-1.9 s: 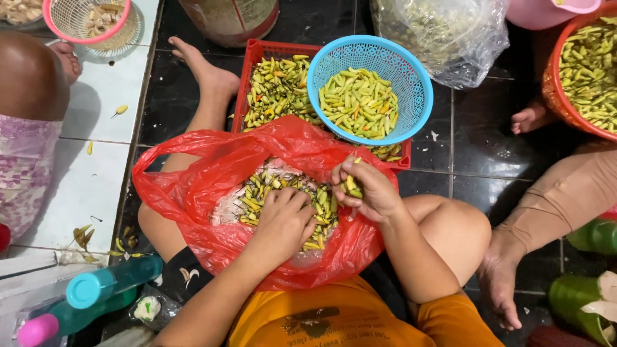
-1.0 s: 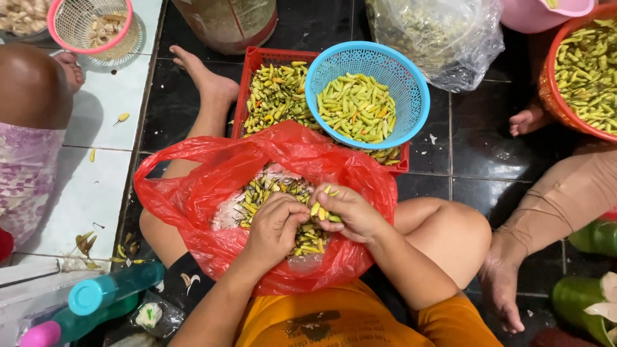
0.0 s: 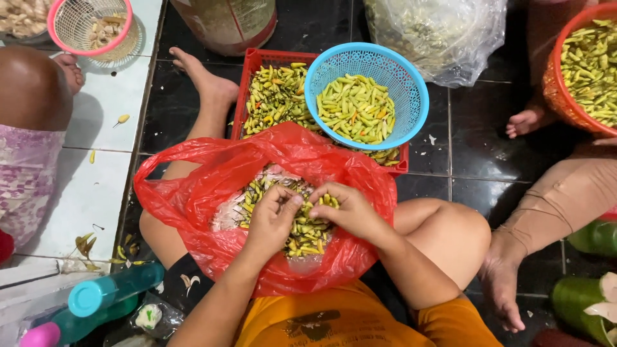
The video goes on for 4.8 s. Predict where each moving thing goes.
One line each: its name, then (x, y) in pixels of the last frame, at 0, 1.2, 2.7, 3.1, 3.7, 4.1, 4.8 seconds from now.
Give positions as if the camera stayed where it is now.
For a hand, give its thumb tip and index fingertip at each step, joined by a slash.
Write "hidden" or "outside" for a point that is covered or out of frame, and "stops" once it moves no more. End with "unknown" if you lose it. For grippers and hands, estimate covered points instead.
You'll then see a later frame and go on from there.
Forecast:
handful of green chili peppers: (326, 201) (343, 193) (345, 190) (347, 188) (335, 192) (336, 197) (348, 182)
left hand: (298, 198)/(299, 201) (313, 218)/(300, 209) (318, 225)/(313, 222) (329, 213)/(304, 208) (319, 203)/(311, 200) (321, 213)/(318, 213) (304, 194)/(298, 190)
right hand: (310, 215)/(309, 200) (345, 180)/(334, 183) (339, 173)/(335, 177) (340, 172)/(340, 175) (324, 196)/(317, 189) (329, 185)/(325, 194) (330, 186)/(327, 176)

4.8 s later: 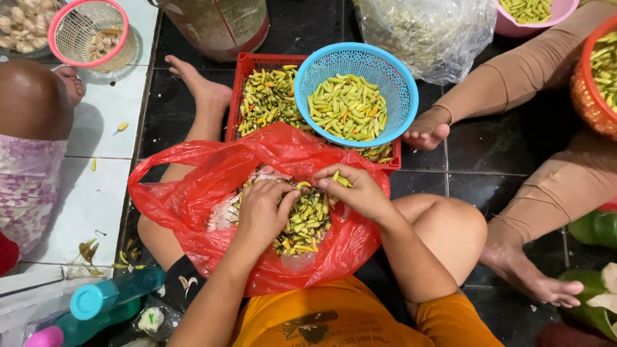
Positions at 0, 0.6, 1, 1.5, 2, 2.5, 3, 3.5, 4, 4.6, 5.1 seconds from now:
handful of green chili peppers: (339, 180) (325, 201) (323, 205) (330, 198) (334, 204) (387, 122) hidden hidden hidden hidden hidden
handful of green chili peppers: hidden hidden hidden hidden hidden hidden hidden hidden hidden (368, 170) (321, 201)
left hand: (298, 195)/(292, 191) (302, 205)/(302, 209) (299, 208)/(300, 212) (301, 201)/(301, 197) (301, 211)/(301, 214) (309, 231)/(305, 226) (317, 199)/(309, 199) (317, 209)/(315, 197) (312, 203)/(316, 201) (332, 219)/(324, 212) (316, 211)/(315, 218)
right hand: (323, 185)/(319, 176) (315, 189)/(309, 190) (315, 194)/(308, 194) (310, 205)/(306, 190) (320, 214)/(312, 208) (369, 120)/(376, 110) (363, 95)/(360, 92) (343, 173)/(336, 165) (316, 207)/(314, 196) (360, 172)/(355, 157) (325, 186)/(323, 196)

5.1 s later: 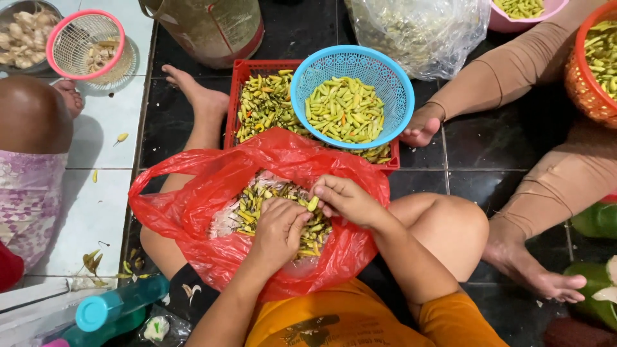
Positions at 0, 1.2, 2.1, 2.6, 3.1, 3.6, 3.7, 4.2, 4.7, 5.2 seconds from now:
handful of green chili peppers: (314, 202) (343, 181) (323, 190) (312, 195) (313, 198) (312, 195) (318, 198) (331, 190) (330, 196) (329, 204)
left hand: (308, 213)/(308, 220) (317, 211)/(312, 204) (293, 203)/(297, 201) (290, 197)/(294, 197) (286, 195)/(291, 192) (293, 197)/(301, 198) (297, 200)/(303, 201) (295, 198)/(301, 199) (308, 214)/(307, 199) (316, 210)/(316, 207)
right hand: (318, 188)/(316, 198) (343, 164)/(335, 163) (301, 206)/(296, 199) (313, 193)/(306, 185) (301, 205)/(298, 193) (315, 193)/(305, 193) (322, 184)/(314, 187) (317, 198)/(317, 193) (330, 218)/(335, 210) (330, 211)/(328, 206)

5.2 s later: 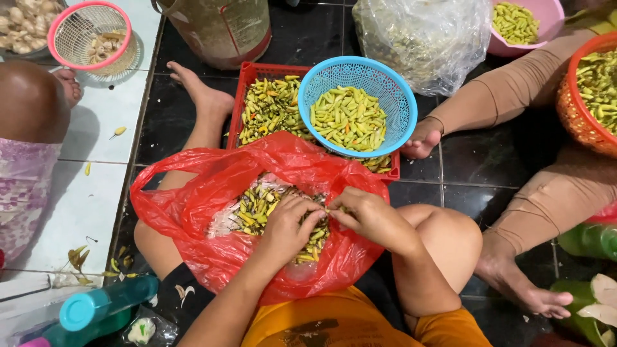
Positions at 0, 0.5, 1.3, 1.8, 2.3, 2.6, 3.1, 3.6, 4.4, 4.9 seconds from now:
handful of green chili peppers: (336, 208) (336, 216) (326, 216) (329, 214) (353, 185) (349, 191) (324, 206) (345, 193) (322, 201) (338, 196)
left hand: (322, 214)/(322, 211) (317, 214)/(317, 225) (316, 213)/(316, 223) (317, 211)/(320, 218) (320, 214)/(317, 196) (316, 211)/(314, 200) (306, 201)/(303, 209) (284, 206)/(287, 200) (300, 209)/(297, 203) (275, 217)/(267, 211)
right hand: (336, 215)/(334, 210) (332, 223)/(329, 221) (330, 217)/(325, 215) (332, 212)/(329, 210) (349, 181)/(339, 167) (337, 201)/(335, 189) (319, 211)/(317, 203) (344, 189)/(343, 181) (314, 197)/(308, 194) (336, 187)/(330, 182)

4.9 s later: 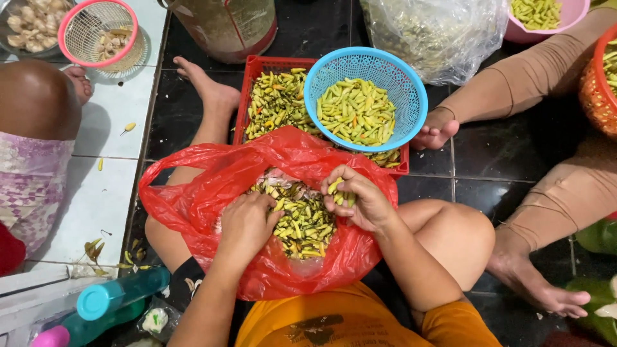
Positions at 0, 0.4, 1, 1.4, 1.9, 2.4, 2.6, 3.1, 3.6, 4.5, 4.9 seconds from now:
handful of green chili peppers: (341, 193) (322, 202) (318, 208) (345, 191) (354, 188) (342, 191) (338, 193) (335, 189) (319, 214) (326, 201) (328, 199)
left hand: (278, 214)/(271, 208) (294, 217)/(292, 206) (306, 219)/(306, 221) (297, 213)/(289, 217) (290, 194)/(293, 186) (113, 210)/(107, 215) (127, 199)/(115, 191) (268, 197)/(264, 189) (286, 208)/(288, 213) (267, 228)/(268, 222) (251, 224)/(254, 218)
right hand: (339, 183)/(333, 179) (307, 211)/(303, 193) (316, 197)/(314, 203) (344, 176)/(338, 171) (349, 171)/(344, 167) (339, 178)/(334, 175) (336, 175)/(332, 182) (324, 187)/(323, 188) (302, 223)/(303, 214) (319, 203)/(313, 193) (322, 201)/(316, 192)

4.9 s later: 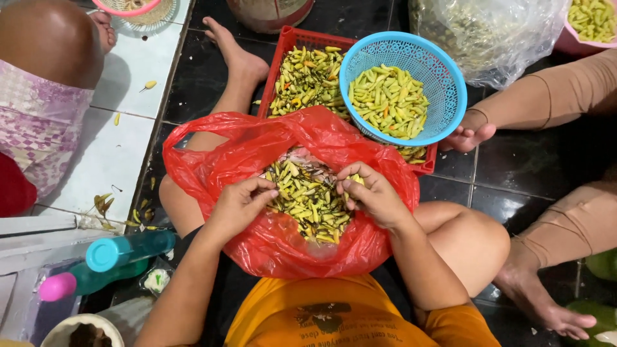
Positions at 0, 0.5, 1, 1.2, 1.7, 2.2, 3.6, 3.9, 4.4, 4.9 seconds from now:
handful of green chili peppers: (354, 183) (348, 186) (350, 189) (351, 190) (348, 183) (351, 181) (351, 176) (352, 177) (349, 183) (366, 179)
left hand: (272, 197)/(276, 191) (144, 170)/(143, 164) (257, 179)/(260, 169) (287, 191)/(284, 184) (314, 192)/(316, 185) (314, 193)/(317, 188) (327, 187)/(329, 182) (333, 189)/(333, 185) (333, 193)/(336, 195) (328, 191)/(325, 180)
right hand: (348, 184)/(343, 174) (339, 188)/(334, 182) (343, 182)/(337, 178) (343, 182)/(336, 180) (335, 184)/(332, 170) (348, 178)/(345, 175) (338, 176)/(341, 170) (338, 178)/(341, 166) (339, 178)/(334, 172) (366, 160)/(359, 159)

